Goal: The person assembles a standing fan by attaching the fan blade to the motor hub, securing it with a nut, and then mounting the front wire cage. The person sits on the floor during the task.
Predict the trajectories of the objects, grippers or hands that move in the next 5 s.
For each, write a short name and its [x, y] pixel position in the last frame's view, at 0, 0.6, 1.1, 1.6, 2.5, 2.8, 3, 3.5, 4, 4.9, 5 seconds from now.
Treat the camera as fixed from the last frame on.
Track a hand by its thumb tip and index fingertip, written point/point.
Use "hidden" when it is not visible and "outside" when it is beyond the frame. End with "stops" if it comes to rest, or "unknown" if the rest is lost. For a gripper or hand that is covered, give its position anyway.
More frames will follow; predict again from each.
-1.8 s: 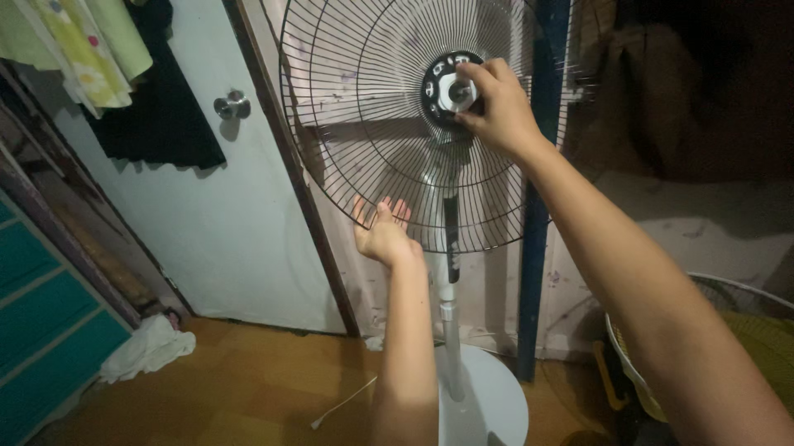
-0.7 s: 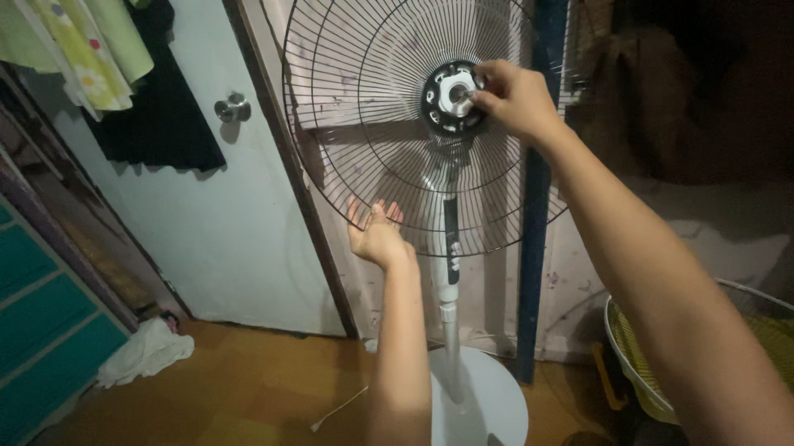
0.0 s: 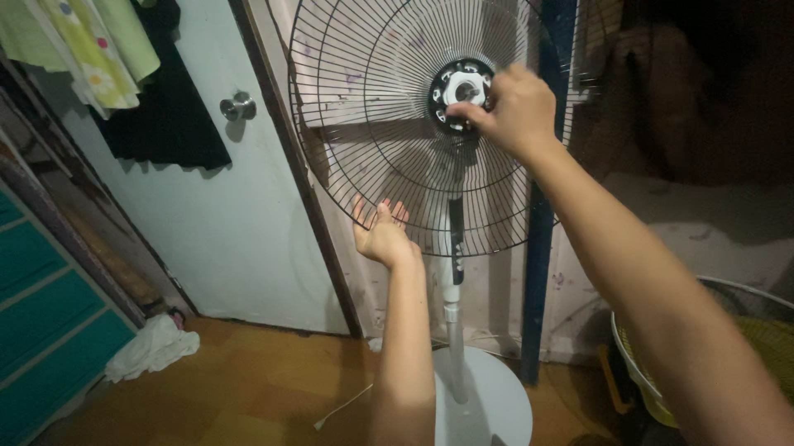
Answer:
left hand: [381, 207]/[361, 197] [379, 208]/[361, 198] [380, 205]/[360, 194] [381, 206]/[360, 195] [379, 205]/[360, 194] [380, 205]/[360, 195] [380, 204]/[360, 193] [397, 206]/[327, 217] [460, 138]/[445, 67] [457, 112]/[462, 77] [469, 110]/[472, 87]
right hand: [459, 121]/[497, 101] [457, 121]/[471, 69] [464, 124]/[464, 61] [473, 114]/[462, 64] [507, 104]/[490, 75] [459, 114]/[472, 78] [463, 125]/[468, 61] [444, 102]/[483, 86] [462, 130]/[454, 66] [460, 112]/[468, 68] [460, 108]/[470, 70]

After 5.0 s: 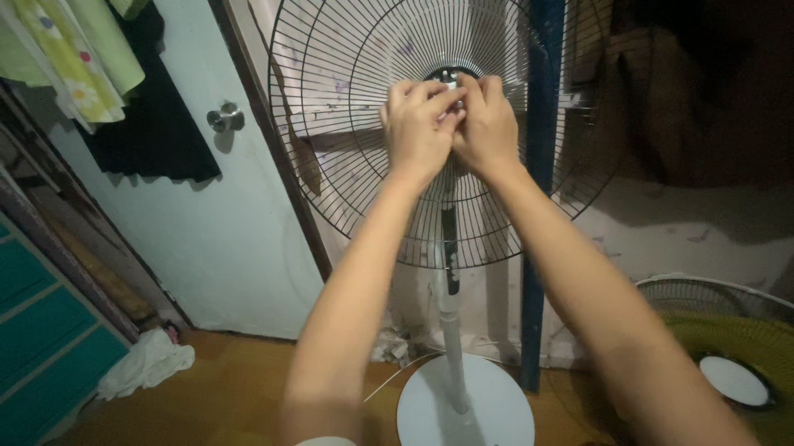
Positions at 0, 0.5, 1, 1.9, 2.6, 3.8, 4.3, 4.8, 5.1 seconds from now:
left hand: [459, 118]/[462, 94] [451, 119]/[457, 90] [454, 127]/[458, 92] [430, 121]/[419, 72] [298, 131]/[300, 124] [467, 237]/[429, 214] [468, 238]/[424, 210] [471, 242]/[421, 208] [460, 280]/[420, 223]
right hand: [450, 115]/[459, 76] [466, 127]/[452, 75] [458, 125]/[458, 80] [447, 121]/[472, 77] [436, 126]/[459, 75] [437, 123]/[466, 73] [435, 121]/[461, 78] [432, 127]/[457, 86] [430, 131]/[455, 84]

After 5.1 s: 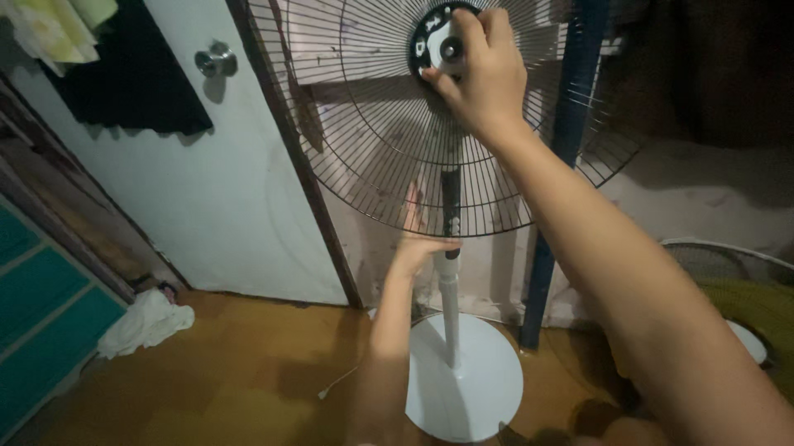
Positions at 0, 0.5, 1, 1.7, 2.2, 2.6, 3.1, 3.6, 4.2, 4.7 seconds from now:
white plastic lock nut: [448, 47] [453, 47] [461, 41] [471, 35] [472, 35] [472, 31] [453, 33] stops
left hand: [456, 244]/[415, 182] [458, 207]/[425, 171] [469, 196]/[437, 182] [472, 233]/[423, 177] [472, 223]/[446, 178] [473, 221]/[444, 177] [495, 236]/[478, 207] [640, 344]/[614, 307] [644, 377]/[606, 351] [544, 444]/[541, 411]
right hand: [427, 73]/[459, 12] [433, 70]/[460, 14] [438, 63]/[465, 4] [447, 60]/outside [444, 59]/[481, 0] [442, 49]/[491, 1] [517, 133]/[576, 75] [701, 336]/[766, 324] [704, 435]/[734, 422] [589, 439]/[596, 417]

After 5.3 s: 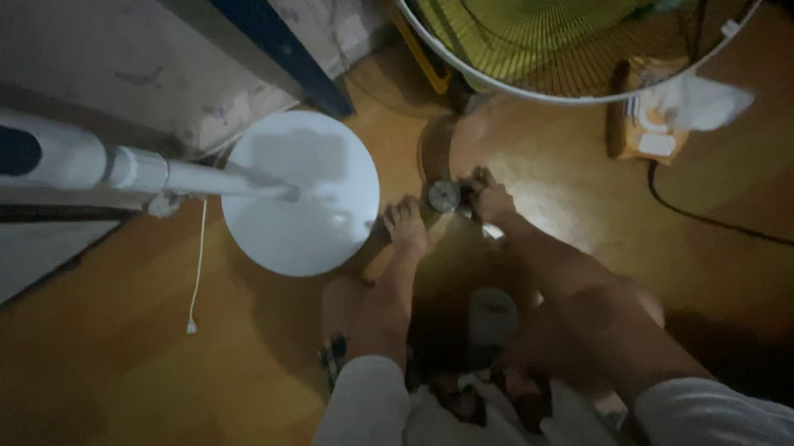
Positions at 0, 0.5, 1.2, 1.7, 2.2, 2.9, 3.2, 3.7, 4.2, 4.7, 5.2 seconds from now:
translucent fan blade with dark hub: [443, 196] [432, 188] [327, 205] hidden hidden hidden hidden hidden hidden hidden hidden
left hand: [429, 231]/[411, 196] [424, 224]/[407, 189] [341, 264]/[307, 226] [246, 418]/[177, 187] unknown
right hand: [471, 198]/[466, 181] [462, 174]/[464, 160] [488, 19]/outside unknown

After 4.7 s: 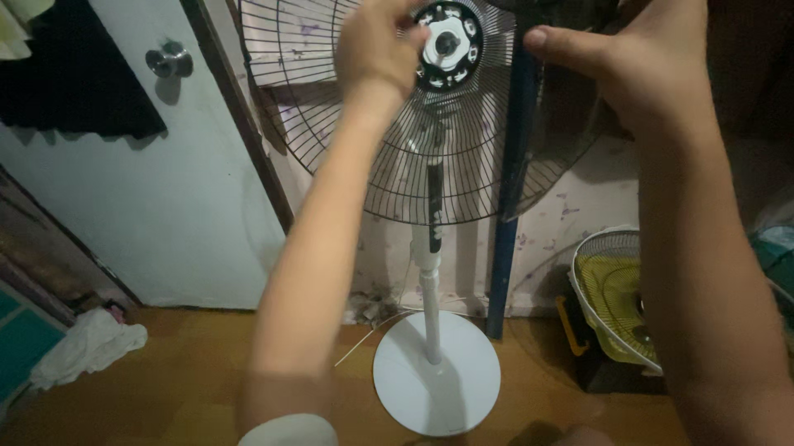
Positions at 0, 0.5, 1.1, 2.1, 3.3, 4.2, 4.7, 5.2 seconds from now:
translucent fan blade with dark hub: [552, 6] [523, 23] [476, 38] [453, 52] [489, 98] [585, 212] [595, 206] [600, 188]
left hand: [431, 30]/[419, 7] [457, 47]/[459, 28] [389, 58]/[438, 38] [401, 91]/[434, 65] [428, 111]/[455, 89] [549, 259]/[560, 169] [591, 266]/[582, 187] [623, 240]/[601, 184]
right hand: [546, 42]/outside [493, 83]/outside [470, 96]/outside [456, 100]/outside [472, 134]/[512, 55] [590, 255]/[648, 191] [643, 222]/[627, 155] [601, 206]/[584, 161]

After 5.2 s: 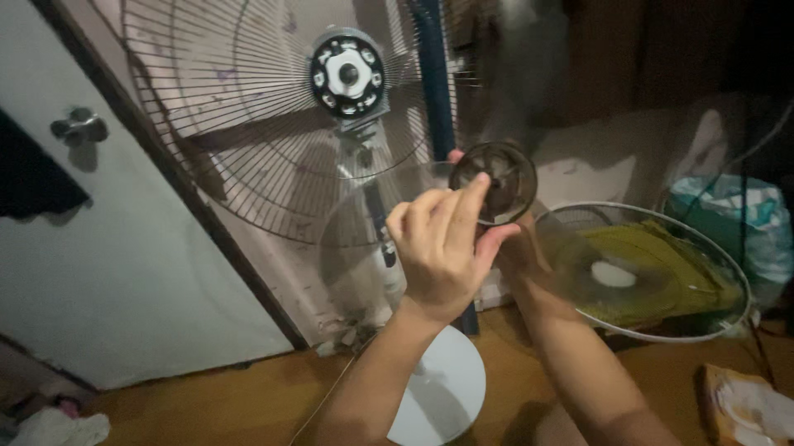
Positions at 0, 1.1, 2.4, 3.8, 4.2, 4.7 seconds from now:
translucent fan blade with dark hub: [494, 182] [506, 164] [415, 163] [358, 74] stops
left hand: [516, 226]/[480, 181] [514, 209]/[507, 170] [399, 188]/[415, 162] [346, 116]/[364, 102] [343, 115]/[362, 98] [341, 118]/[359, 106]
right hand: [506, 198]/[483, 160] [506, 178]/[490, 139] [422, 200]/[418, 118] [361, 123]/[360, 21] [356, 122]/[352, 18] [363, 125]/[354, 22]

